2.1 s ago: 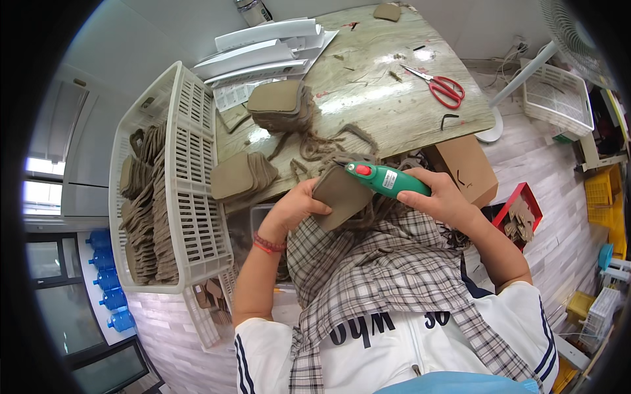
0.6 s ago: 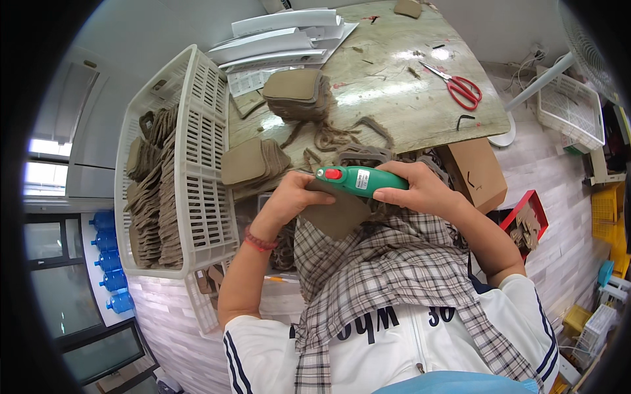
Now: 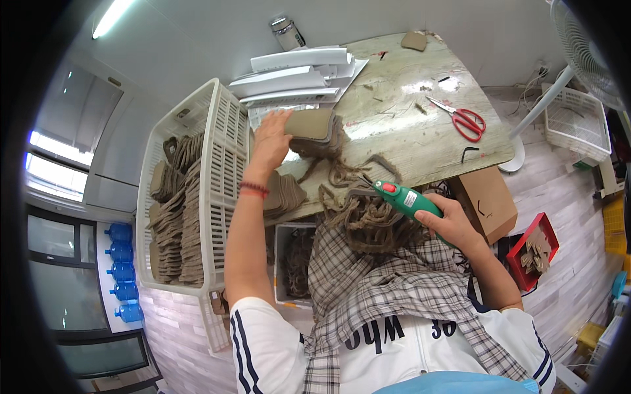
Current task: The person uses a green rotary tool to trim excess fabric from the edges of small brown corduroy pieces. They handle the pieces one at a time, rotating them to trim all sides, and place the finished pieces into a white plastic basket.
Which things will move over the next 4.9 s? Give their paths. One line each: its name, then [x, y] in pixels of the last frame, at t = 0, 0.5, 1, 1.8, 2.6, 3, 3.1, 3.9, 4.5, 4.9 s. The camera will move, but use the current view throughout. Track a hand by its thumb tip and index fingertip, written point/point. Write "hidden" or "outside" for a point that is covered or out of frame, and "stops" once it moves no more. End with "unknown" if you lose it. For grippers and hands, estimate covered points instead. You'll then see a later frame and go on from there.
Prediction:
green rotary trimming tool: [406, 200] [411, 195] [416, 191] [414, 185] [424, 210] [412, 208] [411, 208] [409, 215] [395, 217] [377, 213]
brown fabric piece: [308, 123] [290, 121] [339, 154] [363, 169] [361, 200] [368, 216] [363, 219] [340, 211] [350, 225] [337, 235]
left hand: [287, 137]/[288, 114] [287, 132]/[279, 122] [351, 161]/[332, 146] [377, 181]/[363, 163] [352, 214]/[352, 179] [357, 228]/[363, 192] [349, 229]/[358, 196] [326, 204]/[327, 194] [341, 217]/[344, 208] [325, 218]/[326, 204]
right hand: [418, 216]/[417, 205] [421, 212]/[420, 204] [420, 211]/[425, 199] [419, 207]/[424, 194] [433, 230]/[438, 205] [421, 227]/[426, 208] [423, 227]/[425, 211] [424, 231]/[422, 214] [409, 235]/[409, 213] [392, 228]/[392, 208]

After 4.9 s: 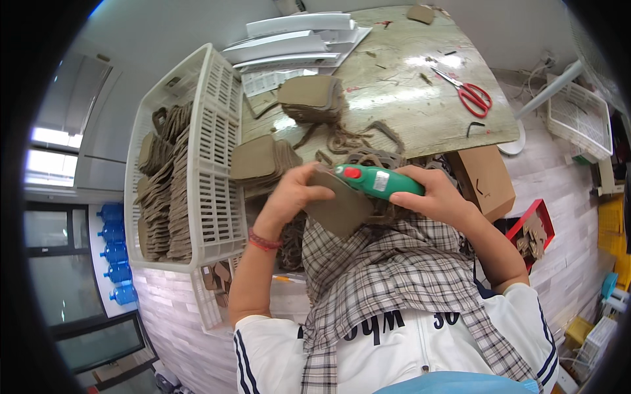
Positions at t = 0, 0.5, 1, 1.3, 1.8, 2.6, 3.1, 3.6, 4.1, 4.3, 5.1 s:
green rotary trimming tool: [379, 182] [411, 168] [420, 162] [404, 152] [411, 161] [429, 160] [424, 179] [415, 177] [413, 180] [412, 183] [383, 181]
brown fabric piece: [337, 203] [256, 155] stops
brown fabric piece: [307, 91] [307, 91] [296, 85] [297, 95] [332, 115] [358, 150] [363, 173] [358, 186] [337, 172] [341, 173] [359, 201]
left hand: [322, 186]/[323, 171] [268, 105]/[269, 82] [287, 94]/[279, 81] [306, 106]/[288, 94] [351, 129]/[328, 113] [364, 170]/[356, 143] [354, 190]/[355, 149] [341, 198]/[352, 167] [322, 162]/[321, 153] [329, 165]/[329, 155] [345, 187]/[350, 173]
right hand: [396, 199]/[395, 177] [425, 184]/[423, 172] [430, 181]/[429, 169] [414, 175]/[418, 160] [416, 183]/[423, 167] [438, 183]/[441, 165] [433, 202]/[438, 176] [429, 195]/[430, 181] [428, 197]/[426, 185] [427, 201]/[425, 182] [401, 199]/[400, 180]

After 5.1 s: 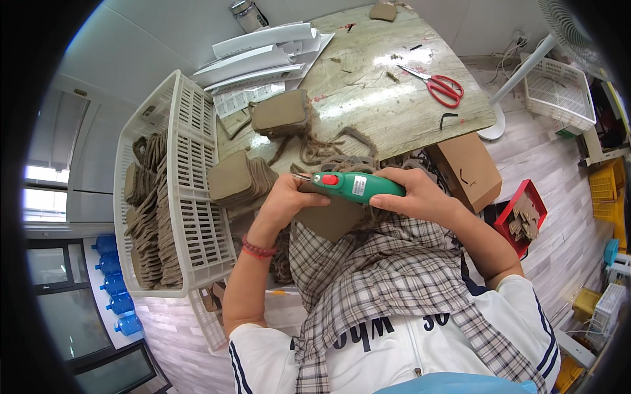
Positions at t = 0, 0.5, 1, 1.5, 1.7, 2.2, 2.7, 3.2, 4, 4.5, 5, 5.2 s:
green rotary trimming tool: [356, 186] [399, 169] [401, 173] [394, 170] [401, 169] [389, 164] [385, 167] [389, 154] [395, 183] [392, 184] [390, 191] [390, 195]
brown fabric piece: [331, 211] [230, 171] [228, 172] stops
brown fabric piece: [279, 110] [279, 110] [283, 115] [287, 116] [287, 117] [297, 125] [305, 131] [332, 148] [338, 186] [339, 202] [314, 199] [318, 203]
left hand: [321, 197]/[324, 182] [211, 167]/[206, 152] [265, 126]/[269, 99] [271, 124]/[266, 105] [269, 123]/[259, 114] [310, 138]/[292, 126] [325, 144]/[306, 134] [348, 164]/[331, 148] [335, 202]/[330, 169] [327, 215]/[332, 185] [303, 187]/[301, 180] [309, 189]/[307, 181]
right hand: [375, 202]/[375, 183] [412, 186]/[410, 176] [413, 189]/[411, 180] [406, 186]/[404, 180] [410, 183]/[408, 177] [396, 186]/[402, 172] [391, 191]/[398, 173] [395, 179]/[402, 162] [407, 205]/[411, 178] [407, 200]/[405, 187] [406, 204]/[402, 193] [405, 211]/[403, 191]

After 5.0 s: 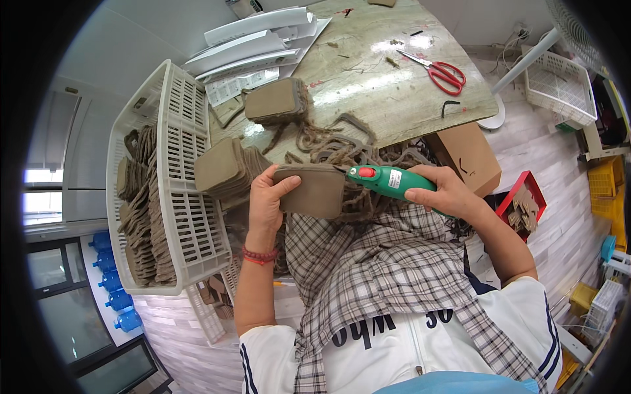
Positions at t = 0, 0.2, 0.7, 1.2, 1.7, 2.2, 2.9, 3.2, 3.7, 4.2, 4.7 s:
green rotary trimming tool: [390, 181] [390, 186] [381, 177] [371, 168] [385, 182] [371, 184] [380, 159] [396, 176] [399, 195] [390, 193] [394, 168]
brown fabric piece: [310, 190] [316, 194] [332, 205] [333, 203] [317, 193] [326, 204] [330, 193] [321, 197] [317, 195] [330, 196] [289, 194]
left hand: [298, 177]/[296, 169] [305, 179]/[303, 171] [325, 191]/[324, 181] [326, 188]/[324, 167] [315, 178]/[311, 171] [326, 184]/[325, 175] [319, 194]/[311, 177] [314, 191]/[316, 178] [309, 191]/[309, 180] [323, 191]/[323, 181] [282, 187]/[284, 176]

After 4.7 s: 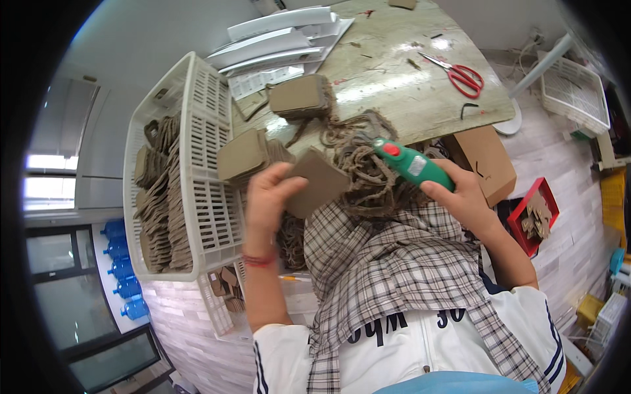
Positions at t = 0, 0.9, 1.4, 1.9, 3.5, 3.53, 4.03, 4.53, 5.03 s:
green rotary trimming tool: [413, 165] [428, 161] [419, 154] [423, 154] [425, 174] [423, 174] [418, 173] [415, 183] [404, 183]
brown fabric piece: [314, 183] [239, 154] stops
brown fabric piece: [297, 94] [296, 104] [300, 84] [340, 106] [366, 174] [367, 174] [354, 189] [333, 184] [355, 194]
left hand: [303, 181]/[305, 170] [286, 111]/[281, 87] [289, 86]/[287, 85] [358, 115]/[330, 99] [358, 190]/[366, 149] [359, 191]/[367, 151] [346, 192]/[348, 170] [331, 174]/[325, 167] [355, 185]/[351, 175]
right hand: [424, 188]/[426, 167] [437, 181]/[437, 168] [427, 174]/[429, 162] [429, 175]/[432, 161] [436, 197]/[440, 170] [434, 196]/[438, 170] [432, 191]/[431, 176] [430, 200]/[429, 177] [419, 201]/[418, 177]

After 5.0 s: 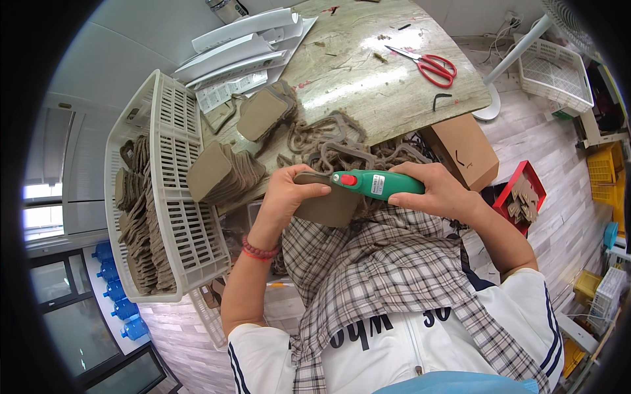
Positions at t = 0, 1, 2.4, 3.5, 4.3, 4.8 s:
green rotary trimming tool: [377, 184] [347, 185] [391, 153] [387, 145] [401, 173] [384, 172]
brown fabric piece: [326, 200] [327, 213] [202, 172] stops
brown fabric piece: [262, 113] [262, 113] [276, 117] [326, 135] [330, 175] [334, 194]
left hand: [327, 190]/[321, 180] [316, 199]/[316, 188] [289, 123]/[275, 115] [345, 149]/[325, 129] [327, 190]/[325, 154] [324, 205]/[332, 169]
right hand: [393, 202]/[392, 176] [368, 202]/[366, 175] [400, 173]/[403, 160] [395, 169]/[399, 153] [413, 195]/[415, 166] [400, 190]/[400, 174]

